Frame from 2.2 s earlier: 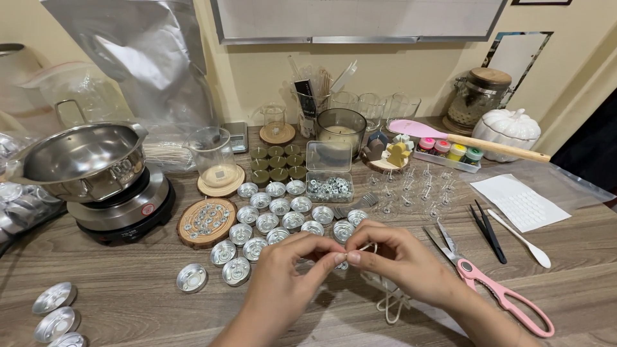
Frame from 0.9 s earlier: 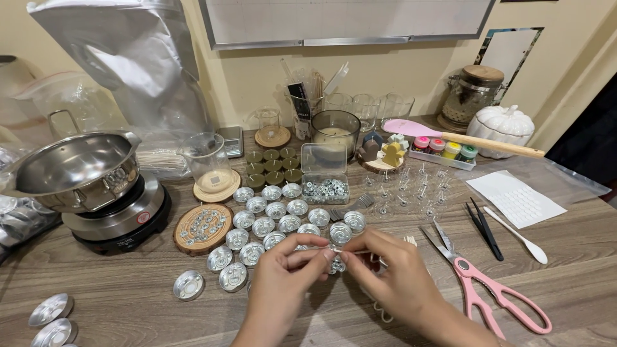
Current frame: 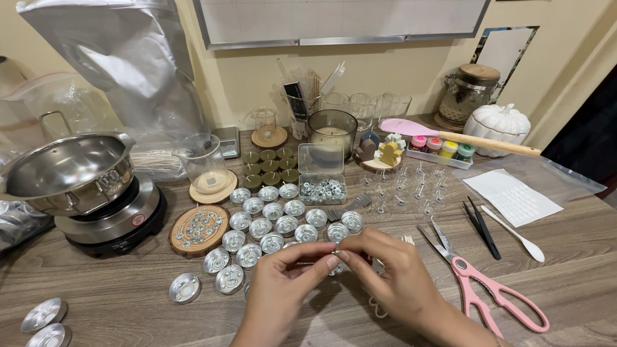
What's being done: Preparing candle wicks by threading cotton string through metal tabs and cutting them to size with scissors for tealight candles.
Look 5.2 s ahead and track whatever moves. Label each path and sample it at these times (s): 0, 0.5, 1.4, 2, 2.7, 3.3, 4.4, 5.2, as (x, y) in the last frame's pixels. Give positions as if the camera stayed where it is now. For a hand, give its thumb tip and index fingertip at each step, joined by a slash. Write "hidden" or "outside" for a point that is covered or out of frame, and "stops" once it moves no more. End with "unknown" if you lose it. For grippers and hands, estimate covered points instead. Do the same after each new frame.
pink-handled scissors: (474, 276) (474, 276) (474, 276) (474, 276) (474, 276) (474, 276) (492, 284) (354, 308)
long cotton wick string: (378, 305) (410, 253) (377, 301) (378, 307) (378, 306) (378, 307) (392, 280) (385, 280)
small metal wick tab: (335, 252) (337, 257) (336, 251) (337, 254) (337, 254) (339, 254) (325, 247) (299, 224)
left hand: (331, 263)/(333, 247) (334, 267)/(336, 251) (328, 262)/(331, 248) (334, 268)/(335, 247) (330, 266)/(333, 249) (332, 268)/(333, 251) (321, 258)/(323, 246) (288, 235)/(290, 223)
right hand: (346, 258)/(341, 248) (342, 260)/(339, 265) (344, 258)/(339, 244) (343, 260)/(341, 252) (343, 263)/(340, 254) (347, 262)/(344, 252) (483, 297)/(483, 258) (354, 334)/(346, 325)

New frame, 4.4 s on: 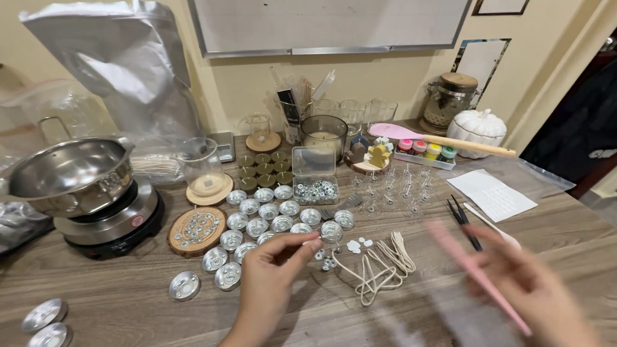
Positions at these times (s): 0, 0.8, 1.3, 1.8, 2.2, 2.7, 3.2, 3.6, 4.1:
pink-handled scissors: (472, 270) (347, 294) (314, 250) (303, 248) (304, 252) (304, 258) (305, 270) (312, 281) (313, 287)
long cotton wick string: (382, 267) (378, 263) (387, 257) (378, 255) (378, 255) (381, 256) (381, 260) (385, 263) (388, 267)
small metal wick tab: (320, 239) (296, 217) (286, 214) (282, 215) (284, 215) (284, 216) (284, 221) (288, 224) (282, 223)
left hand: (317, 248)/(318, 238) (286, 228)/(287, 217) (279, 225)/(281, 214) (276, 221)/(278, 213) (278, 223)/(281, 215) (278, 223)/(281, 216) (279, 227)/(280, 219) (282, 231)/(284, 223) (278, 230)/(279, 222)
right hand: (465, 283)/(465, 249) (348, 319)/(341, 314) (317, 264)/(303, 270) (307, 262)/(291, 267) (302, 267)/(294, 271) (298, 274)/(294, 264) (301, 276)/(302, 300) (311, 279)/(299, 286) (311, 284)/(299, 293)

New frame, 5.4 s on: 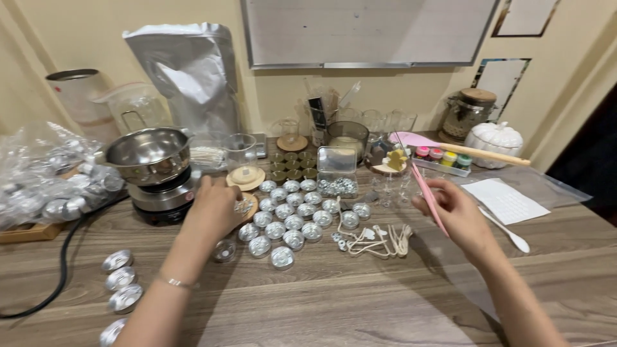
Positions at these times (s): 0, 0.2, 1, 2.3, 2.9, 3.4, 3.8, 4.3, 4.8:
pink-handled scissors: (422, 187) (440, 208) (444, 240) (440, 232) stops
long cotton wick string: (382, 243) (382, 243) (383, 240) (400, 260) (408, 245) (415, 243) (405, 255) (398, 255) (397, 256)
left hand: (236, 213)/(237, 200) (288, 204)/(287, 192) (349, 211)/(346, 209) (342, 209)/(340, 197) (342, 211)/(341, 206) (341, 209)/(341, 205) (344, 211)/(346, 211) (347, 213)/(348, 214) (342, 245)/(342, 242)
right hand: (416, 200)/(420, 188) (438, 220)/(450, 206) (452, 254)/(454, 237) (348, 212)/(346, 214) (347, 211)/(347, 209) (348, 210)/(348, 209) (350, 213)/(349, 210) (352, 215)/(352, 210) (360, 214)/(359, 212)

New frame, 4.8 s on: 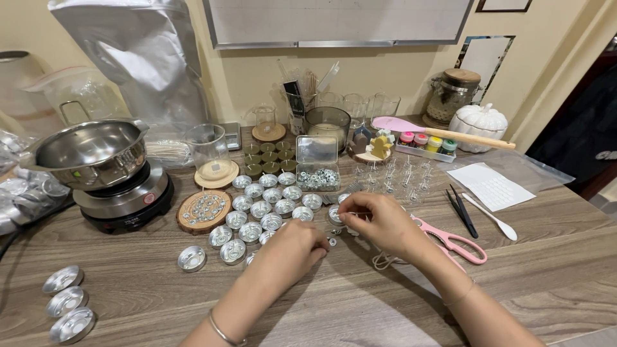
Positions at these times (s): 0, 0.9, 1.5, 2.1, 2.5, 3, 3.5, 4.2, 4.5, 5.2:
long cotton wick string: (385, 258) (410, 241) (415, 240) (414, 242) (407, 235) (412, 241) (413, 243) (383, 269) (382, 271) (370, 260)
small metal wick tab: (325, 251) (327, 208) (329, 210) stops
left hand: (324, 253)/(324, 249) (326, 217)/(319, 196) (327, 221)/(321, 200) (330, 216)/(330, 203) (331, 217)/(332, 203) (327, 214)/(329, 201) (330, 217)/(333, 203) (321, 215)/(324, 209) (323, 217)/(327, 212) (325, 220)/(328, 213)
right hand: (343, 217)/(342, 214) (339, 213)/(340, 207) (337, 215)/(337, 208) (339, 210)/(336, 203) (336, 212)/(331, 221) (336, 215)/(336, 203) (340, 215)/(335, 208) (338, 216)/(336, 211) (334, 217)/(328, 214) (334, 213)/(332, 214)

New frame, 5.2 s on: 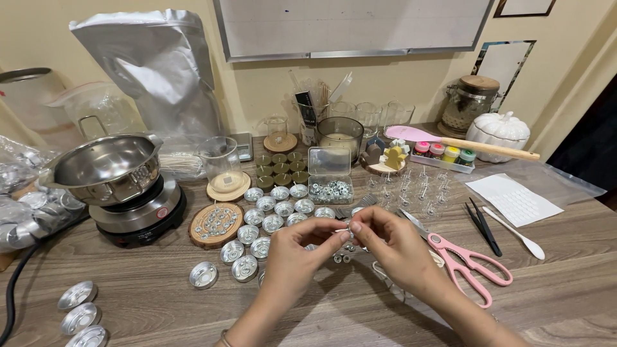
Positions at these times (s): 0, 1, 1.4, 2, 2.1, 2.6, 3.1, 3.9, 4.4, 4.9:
pink-handled scissors: (450, 251) (450, 251) (450, 251) (450, 252) (449, 252) (397, 264) (374, 280) (353, 264) (353, 262) (354, 273)
long cotton wick string: (391, 280) (391, 281) (388, 282) (410, 263) (408, 263) (409, 255) (405, 257) (406, 255) (403, 255) (398, 259)
small metal wick tab: (350, 227) (348, 228) (346, 226) (344, 221) (345, 222) (328, 209) (319, 204) (328, 216) (329, 217) (283, 181)
left hand: (344, 237)/(346, 230) (340, 232)/(341, 224) (341, 234)/(343, 226) (339, 231)/(341, 222) (339, 231)/(341, 223) (323, 219)/(325, 210) (315, 214)/(317, 207) (324, 221)/(326, 218) (327, 223)/(328, 219) (278, 188)/(279, 184)
right hand: (353, 230)/(350, 230) (353, 230)/(347, 224) (351, 229)/(347, 228) (472, 284)/(473, 251) (468, 282)/(474, 242) (423, 296)/(414, 271) (370, 302)/(363, 297) (337, 275)/(339, 272) (338, 273)/(338, 262) (339, 292)/(342, 278)

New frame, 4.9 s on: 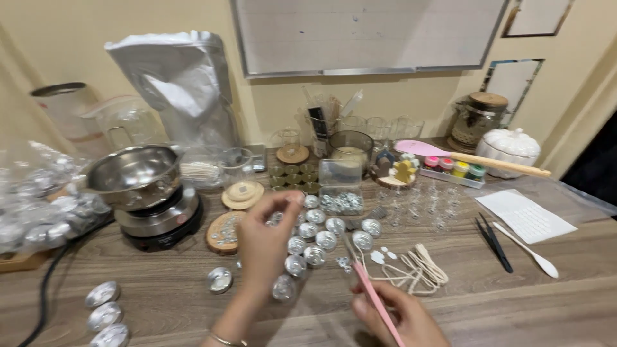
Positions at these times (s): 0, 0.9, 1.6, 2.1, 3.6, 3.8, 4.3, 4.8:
pink-handled scissors: (369, 287) (352, 324) (328, 332) (336, 326) stops
long cotton wick string: (413, 273) (413, 273) (413, 273) (419, 282) (420, 297) (419, 294) (420, 293) (455, 273)
small metal wick tab: hidden hidden hidden hidden hidden (353, 261) (365, 247) (371, 242)
left hand: (296, 201)/(297, 197) (237, 212)/(235, 200) (292, 236)/(292, 228) (348, 274)/(348, 265) (357, 276)/(352, 263) (352, 269)/(349, 256) (363, 255)/(363, 248) (369, 248)/(365, 232)
right hand: (353, 306)/(356, 293) (366, 322)/(365, 307) (358, 334)/(345, 311) (367, 257)/(374, 257) (389, 241)/(384, 237) (387, 241)/(387, 240) (385, 242)/(383, 241) (380, 246)/(381, 237)

